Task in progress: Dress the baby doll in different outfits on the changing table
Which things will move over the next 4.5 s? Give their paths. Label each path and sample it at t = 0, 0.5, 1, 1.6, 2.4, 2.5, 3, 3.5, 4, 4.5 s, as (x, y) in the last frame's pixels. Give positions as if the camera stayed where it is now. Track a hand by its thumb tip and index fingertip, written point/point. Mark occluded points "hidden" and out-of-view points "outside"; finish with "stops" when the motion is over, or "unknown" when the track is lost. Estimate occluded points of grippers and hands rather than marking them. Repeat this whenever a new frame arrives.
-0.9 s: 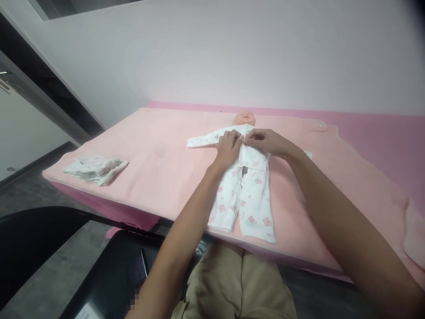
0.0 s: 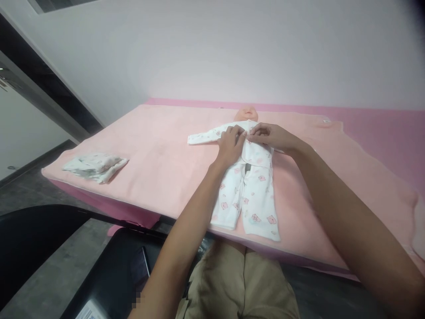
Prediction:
left hand: (246, 132)/(244, 138) (245, 124)/(241, 130) (247, 122)/(244, 130) (245, 124)/(242, 132) (245, 123)/(242, 131) (245, 123)/(242, 131) (246, 123)/(242, 131) (246, 122)/(244, 129) (248, 118)/(244, 124) (249, 119)/(242, 124)
right hand: (248, 142)/(252, 138) (248, 125)/(253, 128) (246, 127)/(256, 133) (246, 129)/(251, 131) (245, 130)/(251, 130) (245, 129)/(251, 130) (247, 130)/(251, 130) (249, 128)/(251, 130) (253, 121)/(257, 124) (248, 118)/(254, 122)

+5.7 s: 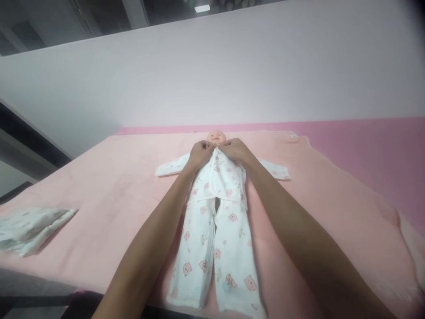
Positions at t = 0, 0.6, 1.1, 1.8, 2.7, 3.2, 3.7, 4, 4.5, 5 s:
white patterned baby pants: (216, 250) (216, 250) (216, 250) (216, 250) (216, 250) (213, 234) (215, 243) (216, 248) (216, 258) (216, 265)
left hand: (216, 145)/(212, 150) (218, 144)/(215, 149) (211, 213)/(200, 201) (152, 196)/(150, 204) (185, 150)/(185, 150) (208, 171)/(201, 171) (206, 201)/(194, 194) (208, 217)/(193, 207) (209, 241)/(193, 219) (201, 298)/(190, 241)
right hand: (216, 147)/(220, 152) (222, 143)/(222, 149) (219, 210)/(227, 207) (287, 202)/(303, 212) (238, 158)/(235, 152) (226, 176)/(239, 175) (229, 206)/(239, 192) (230, 223)/(243, 207) (232, 256)/(239, 213) (237, 298)/(248, 242)

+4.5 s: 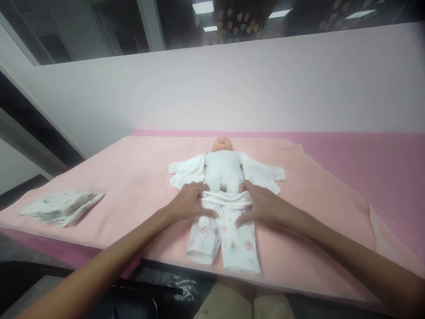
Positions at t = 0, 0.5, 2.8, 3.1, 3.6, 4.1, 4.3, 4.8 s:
white patterned baby pants: (223, 228) (222, 234) (243, 237) hidden hidden hidden hidden hidden
left hand: (218, 215)/(205, 200) (214, 248)/(204, 214) (217, 264)/(212, 214) (220, 148)/(201, 124) (222, 77)/(204, 79) (233, 75)/(218, 81) (240, 85)/(225, 82) (295, 22)/(262, 48)
right hand: (235, 225)/(241, 198) (239, 252)/(248, 217) unknown

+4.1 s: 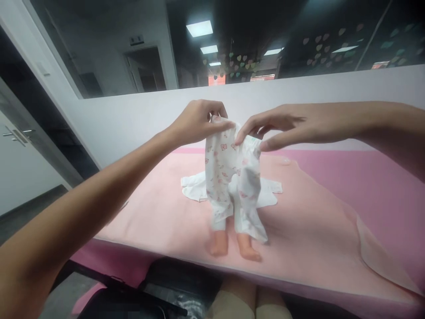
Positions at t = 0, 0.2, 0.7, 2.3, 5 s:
white patterned baby pants: (234, 177) (234, 180) (239, 179) (236, 172) (123, 189)
left hand: (232, 125)/(224, 125) (236, 131)/(228, 128) (253, 117)/(244, 119) (200, 191)/(208, 185) (119, 174)/(108, 183)

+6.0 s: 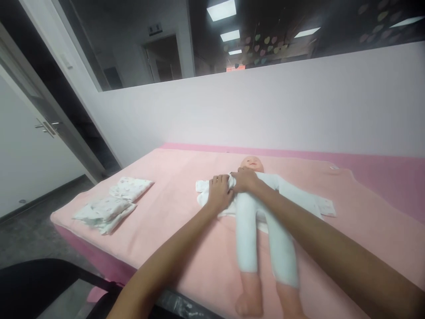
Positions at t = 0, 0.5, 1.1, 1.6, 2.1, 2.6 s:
baby doll with white cloth body: (257, 197) (265, 195) (265, 196) (269, 196) (262, 194) (260, 194)
white patterned baby shirt: (256, 200) (253, 199) (251, 198) (266, 201) stops
left hand: (232, 190)/(230, 179) (226, 186)/(227, 181) (226, 182)/(223, 171) (260, 184)/(260, 176) (284, 193)/(279, 185) (278, 186)/(273, 176)
right hand: (234, 189)/(232, 178) (245, 178)/(247, 170) (243, 179)/(244, 169) (283, 185)/(275, 178) (288, 191)/(282, 184) (296, 191)/(283, 178)

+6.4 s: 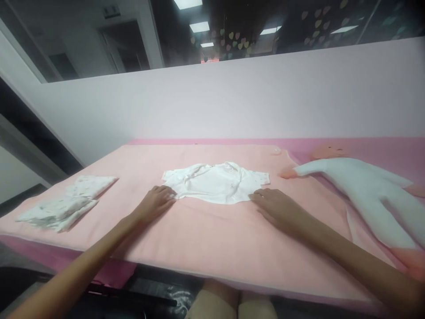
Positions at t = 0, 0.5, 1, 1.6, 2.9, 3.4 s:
white patterned baby shirt: (214, 183) (214, 184) (212, 208) (212, 222) (210, 219) (213, 215)
left hand: (174, 200)/(176, 197) (179, 199)/(177, 196) (155, 231)/(160, 233) (155, 215)/(147, 220) (170, 184)/(167, 181) (158, 180)/(155, 176)
right hand: (263, 206)/(254, 202) (254, 199)/(252, 200) (279, 235)/(274, 235) (279, 244)/(294, 252) (259, 185)/(260, 182) (271, 188)/(275, 186)

